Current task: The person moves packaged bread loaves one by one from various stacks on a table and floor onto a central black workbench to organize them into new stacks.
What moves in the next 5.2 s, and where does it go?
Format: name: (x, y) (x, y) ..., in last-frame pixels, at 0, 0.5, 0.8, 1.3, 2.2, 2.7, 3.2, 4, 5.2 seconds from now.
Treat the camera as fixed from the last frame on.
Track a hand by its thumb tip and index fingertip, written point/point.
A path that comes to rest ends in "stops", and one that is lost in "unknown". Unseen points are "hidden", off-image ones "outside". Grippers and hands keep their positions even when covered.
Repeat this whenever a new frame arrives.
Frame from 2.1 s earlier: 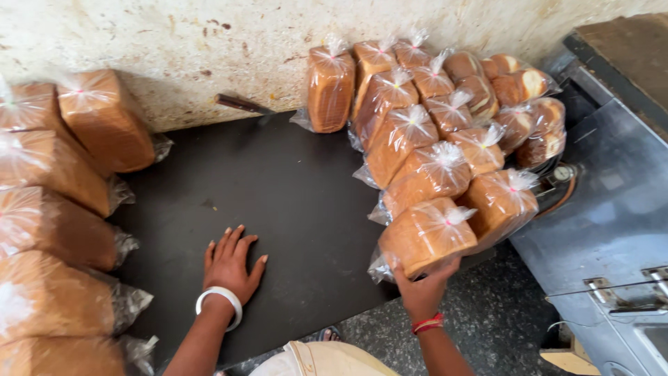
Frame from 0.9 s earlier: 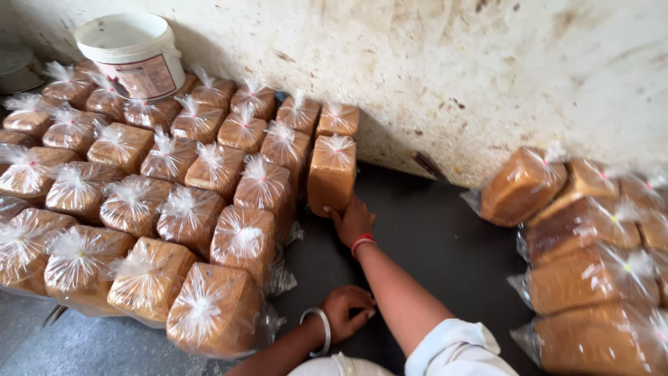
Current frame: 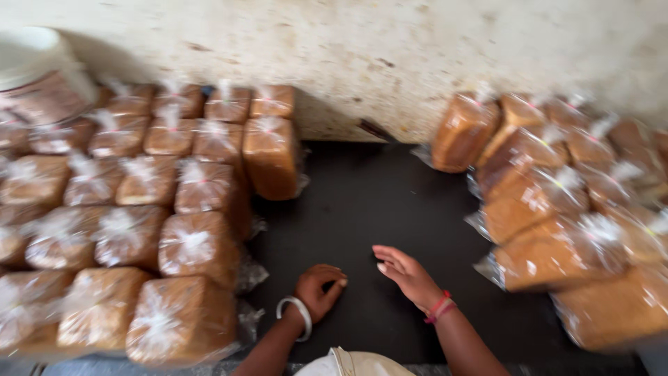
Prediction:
bagged bread loaf: (553, 254) (553, 254) (552, 252) (511, 258) (269, 204) (265, 181) stops
bagged bread loaf: (530, 202) (530, 202) (530, 202) (530, 202) (530, 202) (530, 202) (528, 207) (404, 215) (257, 236)
left hand: (343, 282)/(343, 279) (345, 279)/(339, 280) (343, 279)/(338, 279) (344, 281)/(341, 278) (346, 297)/(335, 308) (346, 294)/(336, 305) (341, 288)/(329, 304) (354, 319)/(332, 324) (343, 291)/(334, 290)
right hand: (383, 266)/(378, 248) (521, 290)/(591, 288) (518, 278)/(582, 277) (488, 285)/(531, 268) (277, 244)/(292, 214) (308, 254)/(311, 236) (481, 238)/(538, 237) (388, 249)/(428, 229) (424, 215)/(446, 197)

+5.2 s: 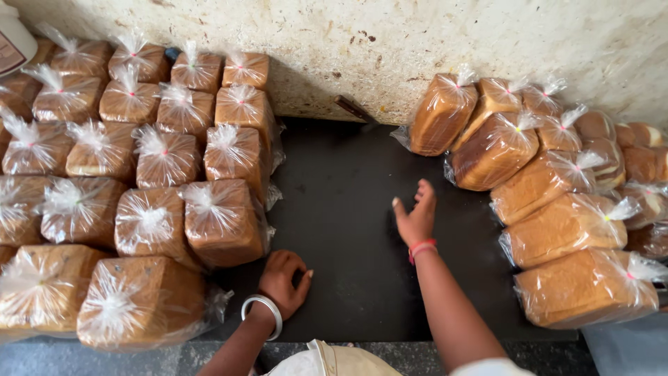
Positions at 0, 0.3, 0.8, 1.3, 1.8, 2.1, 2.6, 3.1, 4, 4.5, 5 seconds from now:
bagged bread loaf: (441, 114) (442, 112) (409, 132) (277, 281) (218, 288) (221, 282) stops
bagged bread loaf: (584, 287) (584, 287) (584, 287) (584, 287) (584, 287) (584, 287) (583, 297) (558, 282) (310, 137) (293, 92) (307, 77)
left hand: (310, 274)/(302, 273) (309, 272)/(302, 261) (305, 269)/(298, 272) (243, 344)/(245, 340) (187, 343)/(180, 348) (253, 374)/(258, 356) (337, 305)/(328, 265) (332, 301)/(323, 258) (329, 299)/(317, 263) (329, 294)/(310, 259) (340, 289)/(332, 258)
right hand: (396, 200)/(419, 183) (410, 144)/(452, 142) (388, 168)/(425, 155) (273, 329)/(305, 289) (220, 333)/(253, 285) (271, 334)/(273, 297) (524, 308)/(583, 316) (520, 295)/(584, 302) (313, 175)/(335, 149) (292, 137)/(313, 113) (356, 278)/(359, 252)

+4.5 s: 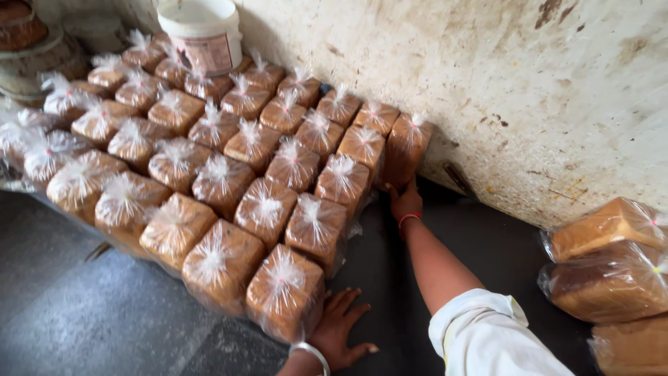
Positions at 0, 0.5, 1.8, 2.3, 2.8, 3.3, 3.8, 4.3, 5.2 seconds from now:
bagged bread loaf: (406, 150) (425, 139) stops
bagged bread loaf: (631, 348) (631, 348) (538, 349) (401, 200) (419, 176) stops
bagged bread loaf: (650, 340) (650, 340) (650, 340) (650, 340) (650, 340) outside (614, 333) (429, 252) (406, 221)
left hand: (372, 349)/(366, 306) (384, 349)/(386, 315) (372, 299)/(366, 298) (383, 312)/(375, 299) (387, 310)/(378, 295) (391, 318)/(384, 302) (390, 323)/(385, 306) (391, 325)/(387, 313) (389, 324)/(382, 320)
right hand: (387, 187)/(414, 172) (403, 347)/(415, 321) outside/(499, 366) (379, 235)/(405, 221) (392, 238)/(414, 211) (627, 365)/outside (573, 354)/(642, 375) (401, 292)/(448, 275) (514, 326)/(539, 316)

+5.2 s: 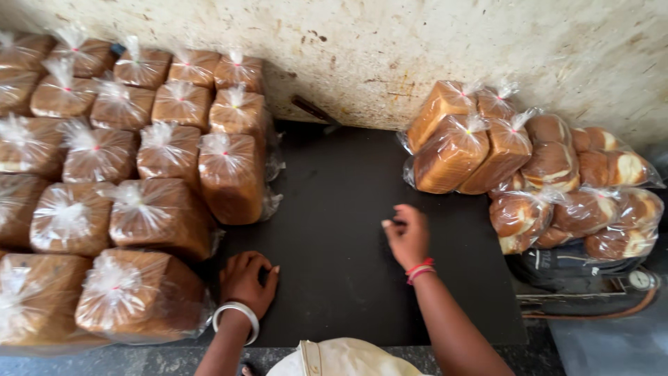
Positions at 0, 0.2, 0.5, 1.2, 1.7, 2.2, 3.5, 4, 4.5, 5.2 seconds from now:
bagged bread loaf: (450, 155) (450, 155) (451, 154) (378, 193) (238, 225) (224, 213) stops
bagged bread loaf: (499, 156) (499, 156) (499, 156) (499, 156) (499, 156) (499, 156) (398, 201) (210, 304) (214, 283) (214, 283)
left hand: (275, 270)/(267, 270) (276, 268)/(267, 269) (273, 268)/(266, 267) (278, 293)/(269, 294) (276, 305)/(257, 309) (285, 291)/(278, 290) (294, 293)/(285, 271) (216, 347)/(219, 349) (266, 346)/(272, 341) (295, 258)/(276, 244)
right hand: (385, 223)/(400, 206) (431, 206)/(470, 192) (418, 172)/(459, 176) (360, 227)/(391, 200) (246, 266)/(264, 233) (342, 250)/(343, 228) (390, 227)/(427, 198) (253, 341)/(261, 313) (266, 307)/(266, 307) (418, 200)/(429, 188)

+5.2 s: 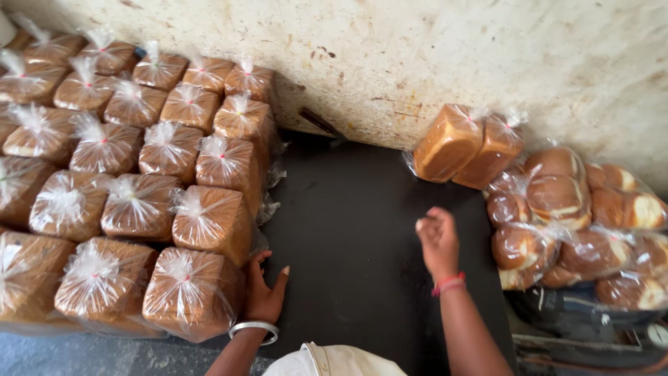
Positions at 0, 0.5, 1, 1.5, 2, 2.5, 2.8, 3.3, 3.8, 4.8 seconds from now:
bagged bread loaf: (448, 143) (451, 139) (373, 131) (312, 124) (304, 128) (293, 102) stops
bagged bread loaf: (491, 153) (491, 153) (491, 153) (491, 153) (491, 153) (491, 153) (491, 153) (488, 144) (479, 141) (293, 147)
left hand: (287, 269)/(270, 252) (285, 271)/(272, 258) (295, 272)/(275, 248) (303, 277)/(288, 253) (303, 279)/(292, 260) (304, 277)/(293, 257) (302, 274)/(291, 256) (304, 275)/(293, 255) (304, 273)/(292, 255) (296, 282)/(288, 263)
right hand: (419, 225)/(432, 213) (417, 160)/(462, 172) (357, 167)/(396, 157) (342, 157)/(351, 110) (318, 168)/(340, 142) (296, 146)/(306, 138) (348, 171)/(360, 159) (455, 177)/(495, 179) (450, 164)/(488, 166) (295, 184)/(308, 178)

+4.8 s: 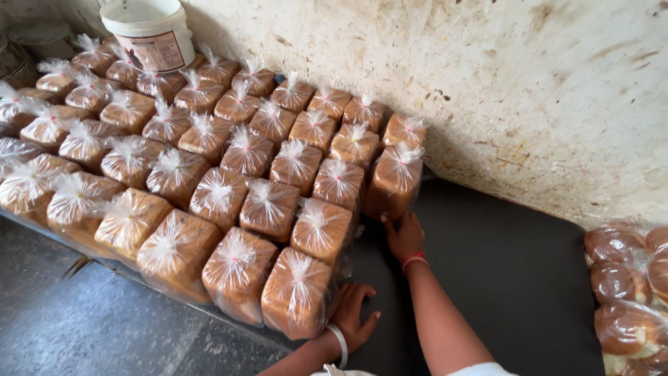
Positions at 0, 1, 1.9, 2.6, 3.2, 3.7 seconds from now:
left hand: (374, 314)/(371, 293) (373, 314)/(369, 293) (375, 323)/(375, 295) (387, 370)/(397, 327) outside outside
right hand: (381, 217)/(394, 213) (434, 207)/(454, 189) outside (513, 369)/(540, 356) outside/(309, 357) outside

